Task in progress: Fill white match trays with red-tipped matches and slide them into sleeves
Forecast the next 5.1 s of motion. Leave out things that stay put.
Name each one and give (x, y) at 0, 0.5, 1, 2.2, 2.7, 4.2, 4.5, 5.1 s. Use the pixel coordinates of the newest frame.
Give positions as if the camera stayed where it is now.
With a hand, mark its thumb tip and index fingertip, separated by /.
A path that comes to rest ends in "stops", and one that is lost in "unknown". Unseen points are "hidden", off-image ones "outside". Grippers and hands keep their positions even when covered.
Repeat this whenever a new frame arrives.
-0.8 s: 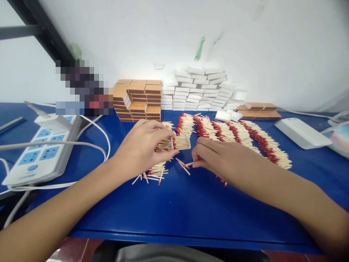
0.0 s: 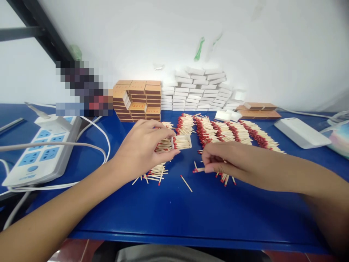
white match tray: (182, 143) (185, 148) (185, 150) (180, 141) (180, 142) (189, 157) (189, 159) (179, 135)
small bunch of red-tipped matches: (200, 170) (192, 155) (185, 152) hidden hidden hidden hidden hidden
single red-tipped match: (187, 183) (187, 183) (187, 183) (186, 183) (184, 177) (189, 151) (189, 152) hidden
left hand: (177, 149)/(175, 137) (180, 156)/(178, 143) (181, 159)/(180, 146) (175, 147)/(173, 135) (174, 149)/(173, 136) (186, 164)/(184, 152) (186, 167)/(184, 156) (174, 143)/(170, 131)
right hand: (205, 163)/(214, 169) (197, 153)/(203, 157) (192, 154)/(194, 155) (189, 178)/(197, 186) (188, 176)/(193, 176) (196, 154)/(197, 155) (196, 153)/(197, 156) (172, 177)/(166, 174)

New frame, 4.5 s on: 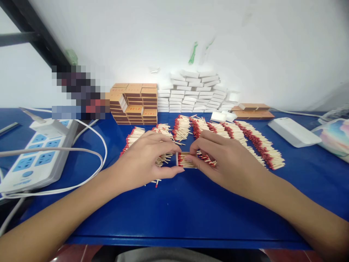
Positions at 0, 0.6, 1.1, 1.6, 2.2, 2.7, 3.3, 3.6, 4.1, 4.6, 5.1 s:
white match tray: (186, 160) (175, 136) (177, 137) (176, 138) (176, 139) (175, 139) (182, 148) (181, 148) (177, 142) stops
small bunch of red-tipped matches: hidden hidden (161, 178) (163, 181) (162, 182) (166, 176) (182, 146) (181, 148) hidden hidden hidden
few red-tipped matches: hidden hidden hidden hidden hidden hidden (165, 178) (165, 178) (163, 178) (159, 183) (159, 182)
left hand: (183, 168)/(181, 157) (170, 145)/(167, 133) (172, 145)/(167, 133) (172, 146)/(168, 134) (172, 147)/(168, 134) (171, 146)/(167, 134) (177, 157)/(176, 142) (177, 157)/(175, 141) (173, 148)/(170, 137) stops
right hand: (193, 155)/(194, 157) (170, 178)/(164, 175) (168, 177)/(170, 178) (169, 183)/(173, 183) (170, 180)/(170, 181) (173, 172)/(178, 172) (192, 148)/(189, 149) (191, 151)/(188, 150) (170, 179)/(168, 178) (166, 181)/(169, 182) (165, 180)/(169, 181)

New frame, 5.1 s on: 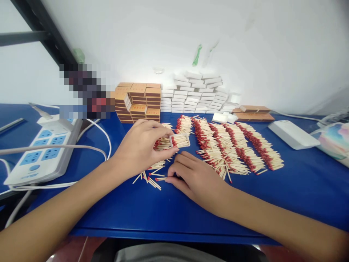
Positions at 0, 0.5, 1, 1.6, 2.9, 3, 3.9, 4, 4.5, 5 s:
white match tray: (180, 140) (177, 140) (186, 150) (177, 137) (185, 150) (185, 150) (178, 136) stops
few red-tipped matches: (162, 179) (178, 158) (185, 147) hidden hidden hidden hidden hidden hidden hidden
small bunch of red-tipped matches: (154, 183) (154, 183) (154, 183) (154, 183) (185, 145) (185, 148) hidden hidden hidden hidden
pair of red-tipped matches: hidden hidden hidden hidden (148, 189) (148, 189) (159, 180) (158, 175) (156, 176) (159, 177)
left hand: (176, 148)/(173, 136) (174, 147)/(171, 136) (182, 158)/(179, 145) (174, 143)/(170, 133) (181, 157)/(180, 144) (181, 157)/(180, 145) (174, 143)/(170, 133) stops
right hand: (167, 177)/(171, 179) (187, 156)/(190, 158) (192, 145)/(194, 148) (171, 169)/(173, 169) (192, 146)/(192, 147) (192, 146)/(192, 148) (168, 178)/(169, 184) (170, 176)/(170, 180) (162, 176)/(166, 181) (164, 177)/(169, 177)

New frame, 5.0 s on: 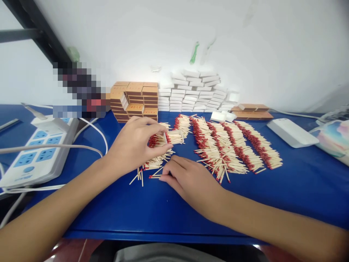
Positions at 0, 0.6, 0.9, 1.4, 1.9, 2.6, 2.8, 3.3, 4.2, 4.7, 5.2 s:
white match tray: (174, 137) (176, 140) (175, 139) (182, 148) (182, 148) stops
pair of red-tipped matches: (156, 177) (158, 180) (175, 156) (183, 144) (181, 147) hidden hidden hidden hidden hidden hidden
left hand: (170, 145)/(167, 133) (171, 146)/(168, 135) (169, 146)/(168, 134) (176, 156)/(175, 142) (177, 156)/(176, 143) (178, 155)/(177, 142) (177, 155)/(176, 141) (177, 155)/(176, 143) (173, 154)/(175, 139) stops
right hand: (161, 177)/(166, 177) (165, 177)/(169, 177) (184, 153)/(185, 155) (193, 142)/(192, 146) (190, 149)/(182, 147) (191, 151)/(182, 149) (191, 154)/(182, 154) (191, 154)/(183, 154) (193, 144)/(192, 148) (193, 140)/(189, 143) (254, 99)/(256, 107)

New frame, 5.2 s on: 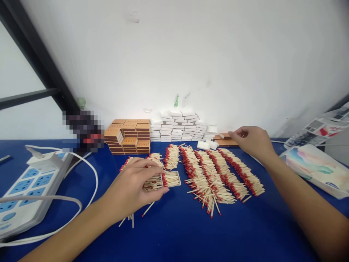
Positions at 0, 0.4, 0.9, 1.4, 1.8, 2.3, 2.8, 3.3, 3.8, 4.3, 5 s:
white match tray: (171, 179) (173, 184) (174, 188) (172, 187) (166, 170) (165, 162) (169, 169) (168, 168) hidden hidden hidden
orange matchbox sleeve: (113, 135) (113, 135) (113, 135) (142, 133) (174, 131) (183, 158) (183, 163) (181, 162) (169, 184) (169, 173) (170, 173)
left hand: (165, 187)/(166, 173) (168, 192)/(168, 177) (170, 195)/(168, 181) (169, 194)/(168, 182) (163, 178)/(160, 164) (161, 170)/(156, 160) (165, 178)/(162, 165) (167, 179)/(162, 165) (172, 202)/(165, 171) (164, 180)/(163, 167) (165, 181)/(168, 167)
right hand: (230, 132)/(234, 138) (173, 145)/(175, 149) (116, 135)/(123, 141) unknown

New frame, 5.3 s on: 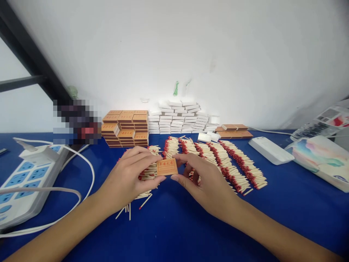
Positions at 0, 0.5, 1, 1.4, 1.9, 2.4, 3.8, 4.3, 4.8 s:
orange matchbox sleeve: (167, 167) (143, 136) (146, 133) (183, 155) (230, 124) (224, 129) (224, 133) stops
left hand: (163, 175)/(165, 159) (142, 143)/(139, 132) (147, 141)/(144, 130) (177, 167)/(176, 151) (167, 163)/(171, 148) (170, 168)/(176, 154) (172, 171)/(180, 159) stops
right hand: (174, 175)/(171, 158) (181, 170)/(175, 157) (183, 166)/(177, 160) (191, 146)/(189, 144) (233, 119)/(231, 122) (223, 129)/(221, 126) (233, 133)/(249, 133) (229, 133)/(247, 133) (228, 134)/(244, 132)

